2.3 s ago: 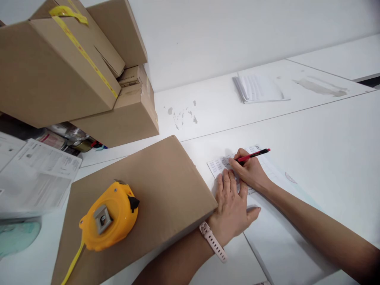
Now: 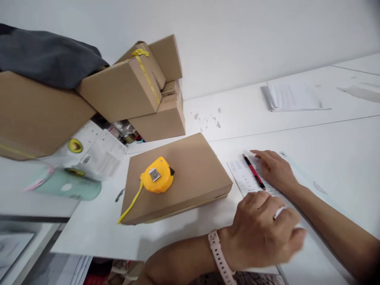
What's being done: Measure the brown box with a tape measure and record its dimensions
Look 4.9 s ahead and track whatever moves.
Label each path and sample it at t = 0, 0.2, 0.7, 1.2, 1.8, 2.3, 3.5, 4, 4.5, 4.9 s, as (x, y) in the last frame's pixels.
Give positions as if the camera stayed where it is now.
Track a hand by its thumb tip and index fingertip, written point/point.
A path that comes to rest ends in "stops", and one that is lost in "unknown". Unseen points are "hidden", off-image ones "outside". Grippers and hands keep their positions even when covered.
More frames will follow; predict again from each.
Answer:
yellow tape measure: (158, 176) (158, 176) (158, 176) (158, 176) (156, 179) (166, 249) outside (73, 207) (91, 192) (97, 186)
left hand: (302, 227)/(292, 219) (283, 237)/(284, 244) (237, 199)/(237, 201) unknown
right hand: (262, 158)/(251, 152) (266, 155)/(262, 148) (210, 284)/(213, 266) (202, 277)/(191, 236) (154, 199)/(150, 172) (178, 259)/(140, 243) (169, 264)/(196, 280) (226, 142)/(238, 154) (202, 151)/(213, 162) (198, 153)/(208, 165)

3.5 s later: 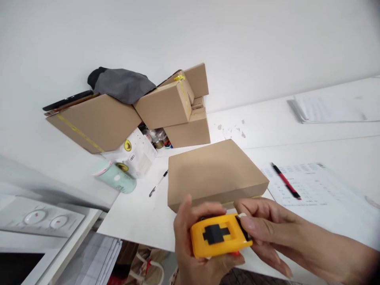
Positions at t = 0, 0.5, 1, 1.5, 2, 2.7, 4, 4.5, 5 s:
yellow tape measure: (220, 236) (143, 183) (148, 177) (149, 175) (148, 178) (194, 247) (238, 245) (246, 270) (158, 267)
left hand: (246, 261)/(187, 202) (151, 188)/(145, 174) (155, 183)/(152, 170) (154, 182)/(155, 169) (155, 184)/(152, 174) (197, 250)/(186, 222) unknown
right hand: (236, 216)/(255, 237) (263, 143)/(276, 154) (237, 152)/(247, 163) (233, 154)/(242, 166) (231, 156)/(238, 164) (193, 152)/(202, 161) (196, 151)/(201, 154) (195, 153)/(203, 155) (242, 139)/(240, 145)

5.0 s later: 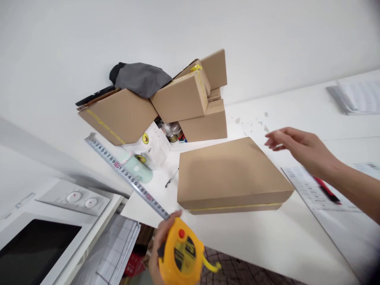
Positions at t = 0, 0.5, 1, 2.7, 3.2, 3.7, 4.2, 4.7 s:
brown cardboard box with yellow tape: (230, 177) (241, 184) (238, 163) (236, 168) (236, 170) (218, 166) stops
yellow tape measure: (181, 253) (169, 214) (234, 232) (267, 248) (288, 258) (328, 265) (361, 244) (358, 225)
red and black pen: (326, 189) (326, 189) (326, 189) (326, 189) (326, 189) (326, 189) (326, 189) (371, 159)
left hand: (184, 259)/(179, 218) (157, 233)/(165, 188) (228, 218)/(232, 203) unknown
right hand: (271, 132)/(266, 139) (275, 165)/(266, 153) (255, 128)/(242, 132) (235, 135)/(226, 139) (233, 135)/(227, 137) (373, 184)/(368, 175) (313, 169)/(317, 164) (359, 150)/(359, 150)

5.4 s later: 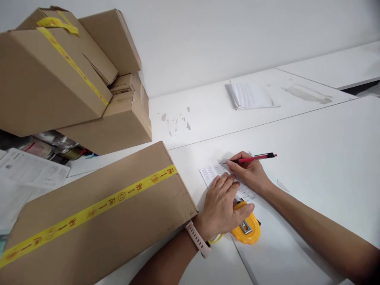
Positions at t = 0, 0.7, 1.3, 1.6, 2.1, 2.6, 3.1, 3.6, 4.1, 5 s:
right hand: (227, 161)/(233, 163) (226, 164)/(234, 170) (226, 165)/(234, 171) (226, 165)/(234, 170) (227, 165)/(234, 170) (227, 164)/(235, 169) stops

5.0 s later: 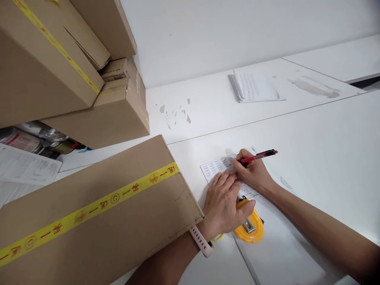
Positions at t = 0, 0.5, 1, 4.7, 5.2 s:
yellow tape measure: (249, 224) (253, 224) outside outside outside
red and black pen: (256, 157) (241, 175) (244, 252) stops
left hand: (256, 202)/(244, 183) (268, 246)/(250, 202) unknown
right hand: (232, 160)/(240, 165) (236, 161)/(225, 160) unknown

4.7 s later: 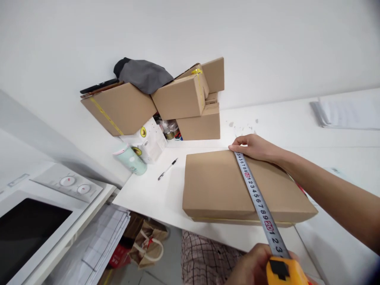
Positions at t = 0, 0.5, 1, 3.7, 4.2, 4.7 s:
brown cardboard box with yellow tape: (243, 188) (243, 188) (251, 190) (217, 163) stops
yellow tape measure: (286, 273) (231, 260) (182, 249) hidden hidden hidden
right hand: (228, 148)/(235, 153) (250, 130)/(246, 135) (308, 217)/(297, 185) outside/(329, 144) unknown

